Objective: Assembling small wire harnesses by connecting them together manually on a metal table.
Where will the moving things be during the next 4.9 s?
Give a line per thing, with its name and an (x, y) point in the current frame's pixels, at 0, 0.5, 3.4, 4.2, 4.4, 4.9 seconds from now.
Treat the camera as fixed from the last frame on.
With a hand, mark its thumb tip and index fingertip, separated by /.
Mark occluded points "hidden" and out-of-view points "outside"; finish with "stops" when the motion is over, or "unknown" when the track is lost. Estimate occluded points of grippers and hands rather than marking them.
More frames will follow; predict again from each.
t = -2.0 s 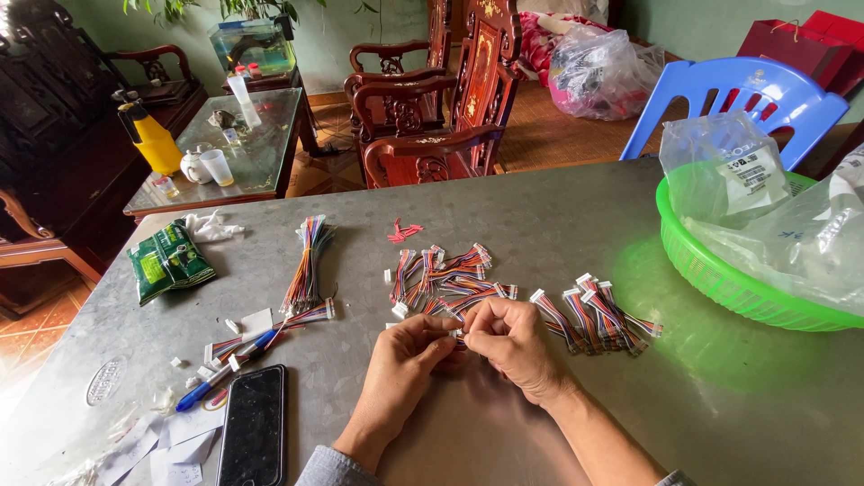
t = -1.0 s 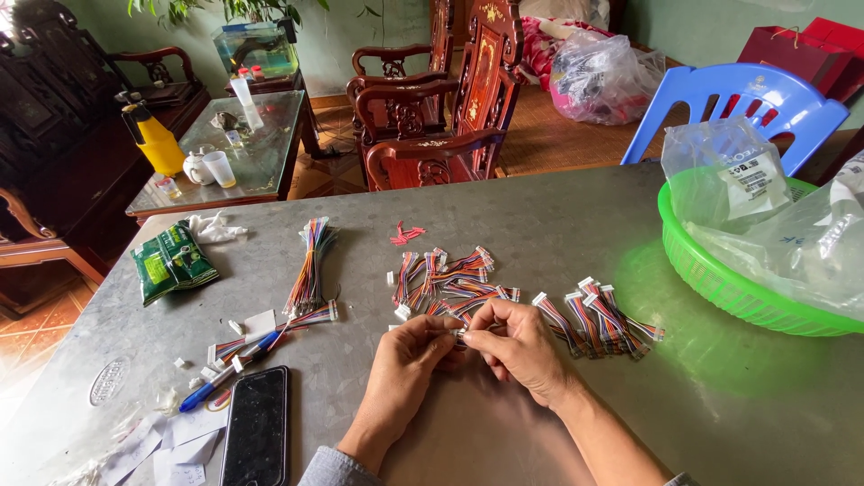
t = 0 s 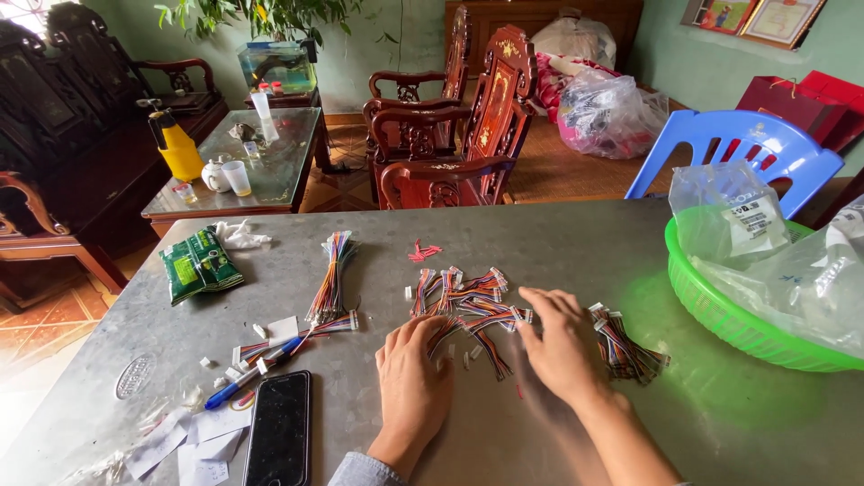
multicolored wire harness: (494, 319) (472, 329) (495, 323) stops
right hand: (522, 325)/(521, 289) (484, 340)/(486, 323) (492, 336)/(496, 349) (488, 344)/(491, 350) (492, 339)/(492, 347) (489, 340)/(486, 351)

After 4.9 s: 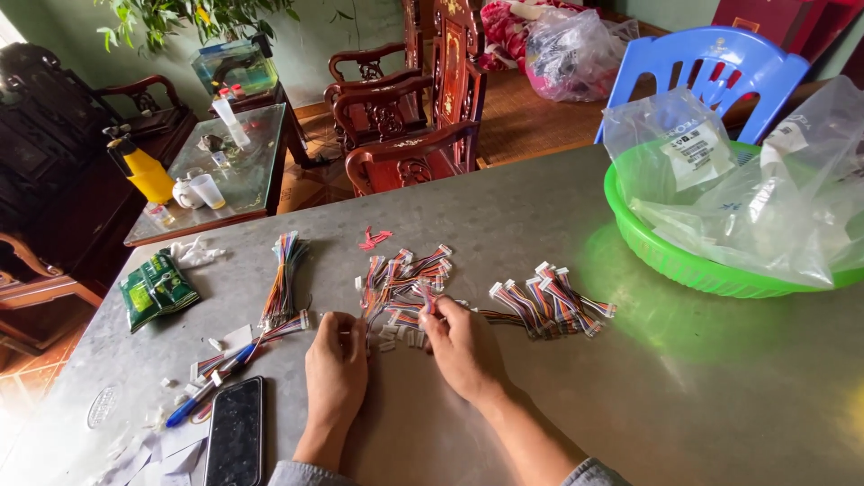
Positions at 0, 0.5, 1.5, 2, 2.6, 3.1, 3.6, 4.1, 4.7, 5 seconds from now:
multicolored wire harness: (428, 300) (440, 295) (432, 324) (429, 326) (429, 329) (418, 313) (434, 310) (453, 313) (448, 300) (445, 303)
left hand: (359, 324)/(359, 331) (380, 326)/(377, 316) (433, 353)/(430, 369) (426, 352)/(424, 368) (425, 353)/(422, 366) (421, 337)/(425, 352) (408, 335)/(422, 334) (417, 352)/(425, 343) (447, 368)/(447, 363) (426, 338)/(432, 332)
right hand: (425, 316)/(427, 327) (428, 309)/(426, 313) (425, 310)/(438, 328) (424, 311)/(438, 319) (425, 309)/(425, 310) (425, 312)/(425, 312) (425, 306)/(427, 311) (437, 297)/(441, 307) (439, 307)/(447, 311) (430, 310)/(437, 314)

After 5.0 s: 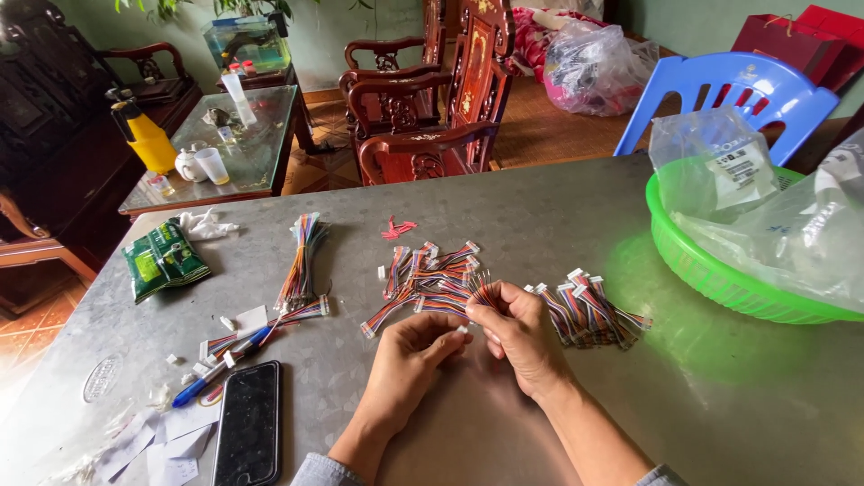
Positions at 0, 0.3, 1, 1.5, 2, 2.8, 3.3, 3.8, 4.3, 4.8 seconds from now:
multicolored wire harness: (485, 300) (466, 306) (466, 314) (464, 311) (472, 306) (470, 307) (466, 313) (471, 310) (468, 311) (466, 316)
small white plastic connector: (462, 329) (435, 307) (441, 314) (441, 317) (450, 320) (450, 321) (450, 328) (450, 321) stops
left hand: (462, 335)/(468, 328) (435, 312)/(444, 303) (440, 314)/(443, 312) (440, 320)/(444, 314) (447, 322)/(448, 320) (446, 331)/(456, 310) (449, 318)/(453, 321) (449, 334)/(456, 311) stops
right hand: (468, 306)/(475, 311) (459, 318)/(456, 315) (455, 325)/(458, 331) (456, 321)/(463, 327) (458, 325)/(469, 326) (461, 329)/(471, 330) (459, 332)/(462, 327) (464, 331)/(477, 326) (460, 332)/(477, 331) (452, 331)/(462, 329)

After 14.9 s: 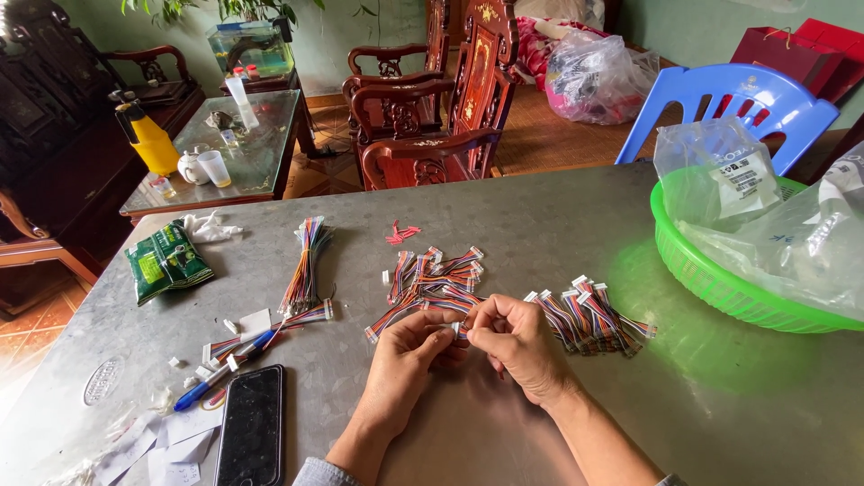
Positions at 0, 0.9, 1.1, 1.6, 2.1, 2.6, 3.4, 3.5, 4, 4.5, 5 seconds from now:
multicolored wire harness: (473, 323) (502, 310) (546, 306) hidden hidden hidden hidden hidden hidden hidden hidden
small white plastic connector: (456, 328) (488, 305) (530, 300) hidden hidden hidden hidden hidden hidden hidden hidden
multicolored wire harness: hidden (454, 307) (454, 307) (453, 306) (463, 293) (470, 311) (480, 323) (473, 324) (499, 322) (489, 307) (471, 311)
left hand: (450, 330)/(463, 320) (427, 309)/(433, 300) (382, 302)/(383, 295) (392, 298)/(412, 338) (432, 311)/(441, 333) (454, 346)/(456, 359) (461, 346)/(458, 361) (463, 346)/(458, 363) (441, 349)/(441, 333) (481, 358)/(481, 362) (439, 321)/(441, 311)
right hand: (471, 335)/(481, 341) (491, 308)/(502, 311) (537, 301)/(549, 309) (493, 317)/(489, 306) (474, 320)/(471, 312) (458, 328)/(453, 327) (473, 308)/(476, 321) (470, 311)/(472, 321) (478, 305)/(485, 318) (473, 311)/(474, 318) (471, 326)/(478, 325)

